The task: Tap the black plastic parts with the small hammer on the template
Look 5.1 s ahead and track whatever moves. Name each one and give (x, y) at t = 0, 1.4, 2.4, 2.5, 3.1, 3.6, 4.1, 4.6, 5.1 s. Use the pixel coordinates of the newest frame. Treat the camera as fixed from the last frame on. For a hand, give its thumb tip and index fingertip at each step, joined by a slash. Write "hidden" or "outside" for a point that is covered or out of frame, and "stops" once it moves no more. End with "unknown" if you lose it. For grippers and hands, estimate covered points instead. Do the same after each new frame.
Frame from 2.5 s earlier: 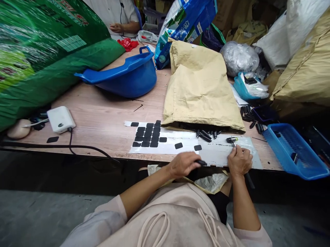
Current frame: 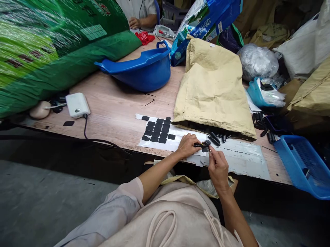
small hammer: (211, 154) (252, 160) (251, 159) (251, 159) (207, 156) (216, 157) (252, 158) (250, 157) (249, 157)
left hand: (200, 148)/(200, 146) (195, 185)/(194, 182) (199, 148)/(198, 145) (199, 148)/(198, 145) (201, 148)/(199, 146) (201, 148)/(199, 146) (201, 147)/(199, 144) (196, 178)/(191, 178) (213, 147)/(214, 143)
right hand: (211, 153)/(208, 145) (249, 156)/(250, 152) (248, 155)/(249, 153) (249, 156)/(249, 153) (206, 154)/(204, 147) (215, 155)/(213, 147) (249, 154)/(250, 150) stops

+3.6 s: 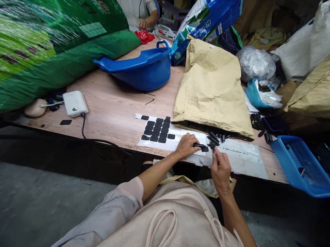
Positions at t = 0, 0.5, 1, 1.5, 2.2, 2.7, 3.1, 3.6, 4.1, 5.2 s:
small hammer: (215, 156) (250, 158) (248, 157) (247, 157) (248, 157) (212, 155) (211, 155) (235, 156) (246, 158) (244, 158)
black plastic part: hidden hidden hidden (215, 143) (199, 146) (198, 146) (199, 146) (199, 146) (201, 152) hidden
left hand: (200, 148)/(198, 146) (200, 146)/(199, 144) (195, 177)/(190, 177) (212, 147)/(214, 143) (198, 149)/(197, 145) (200, 150)/(199, 146) (200, 149)/(199, 146) (199, 149)/(198, 146) (203, 154)/(201, 151) (208, 136)/(210, 134)
right hand: (215, 154)/(212, 147) (247, 154)/(248, 150) (246, 154)/(247, 150) (245, 154)/(246, 150) (246, 154)/(246, 150) (211, 153)/(208, 146) (210, 154)/(207, 147) (233, 154)/(233, 148) (244, 154)/(244, 150) (243, 155)/(243, 151)

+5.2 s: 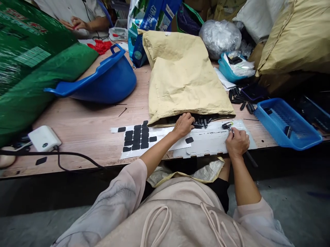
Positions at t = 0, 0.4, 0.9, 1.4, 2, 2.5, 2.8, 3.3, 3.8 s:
small hammer: (233, 135) (234, 134) (203, 141) (204, 140) (238, 136) (237, 133) stops
black plastic part: hidden (194, 136) (191, 136) (193, 136) (194, 136) (200, 147) hidden hidden hidden
left hand: (192, 126)/(193, 123) (191, 139)/(191, 136) (193, 139)/(192, 136) (193, 139)/(193, 136) (192, 139)/(192, 136) (198, 151)/(197, 148) (193, 174)/(193, 169) (202, 123)/(206, 125) (214, 144)/(214, 144)
right hand: (231, 133)/(231, 129) (231, 132)/(231, 128) (202, 140)/(198, 135) (203, 140)/(200, 133) (234, 133)/(233, 129) stops

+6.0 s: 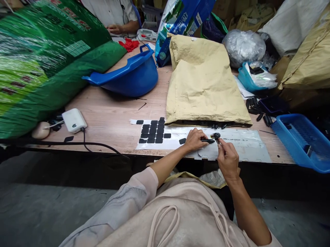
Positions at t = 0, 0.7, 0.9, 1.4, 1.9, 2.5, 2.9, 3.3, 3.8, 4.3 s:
small hammer: (220, 145) (224, 143) (215, 148) (221, 148) (252, 148) (249, 143) (250, 142) (250, 143) (250, 144) (254, 144)
left hand: (207, 143)/(207, 141) (208, 144)/(207, 141) (207, 144)/(207, 141) (207, 144)/(207, 141) (206, 144)/(207, 141) (206, 174)/(206, 164) unknown
right hand: (220, 144)/(216, 138) (222, 144)/(219, 136) (217, 147)/(212, 141) (222, 147)/(218, 141) (248, 145)/(247, 139) (247, 142)/(248, 136) (247, 142)/(249, 137) (247, 142)/(248, 137) (246, 142)/(248, 137) (249, 142)/(250, 135)

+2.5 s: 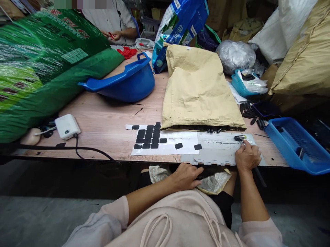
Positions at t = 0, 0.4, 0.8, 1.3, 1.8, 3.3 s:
small hammer: (245, 147) (246, 146) (246, 147) (245, 147) (249, 148) (228, 147)
right hand: (243, 145)/(243, 140) (243, 146)/(244, 140) (243, 146)/(244, 140) (242, 146)/(244, 140) (245, 146)/(245, 139) (226, 147)/(225, 140)

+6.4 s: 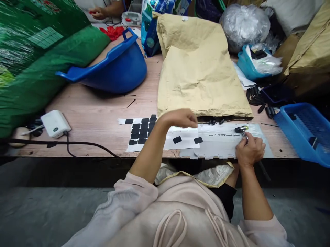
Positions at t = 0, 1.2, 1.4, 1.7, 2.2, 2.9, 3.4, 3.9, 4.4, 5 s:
small hammer: (247, 139) (247, 139) (247, 139) (248, 139) (211, 143) (207, 143) (242, 142) (242, 138) stops
black plastic part: hidden (193, 127) (198, 135) (196, 135) (195, 134) (196, 134) (198, 134) (208, 151) hidden hidden
left hand: (192, 125)/(193, 127) (191, 128)/(191, 126) (197, 137)/(197, 135) (197, 138)/(196, 135) (197, 137)/(197, 134) (197, 136)/(197, 136) (197, 137)/(197, 135) (206, 156)/(206, 153) (200, 169)/(201, 168) (182, 112)/(179, 109)
right hand: (244, 139)/(245, 133) (244, 138)/(245, 132) (244, 138)/(245, 132) (244, 138)/(244, 132) (209, 141)/(206, 134) (209, 141)/(204, 134) (237, 139)/(236, 134) (239, 137)/(238, 131) stops

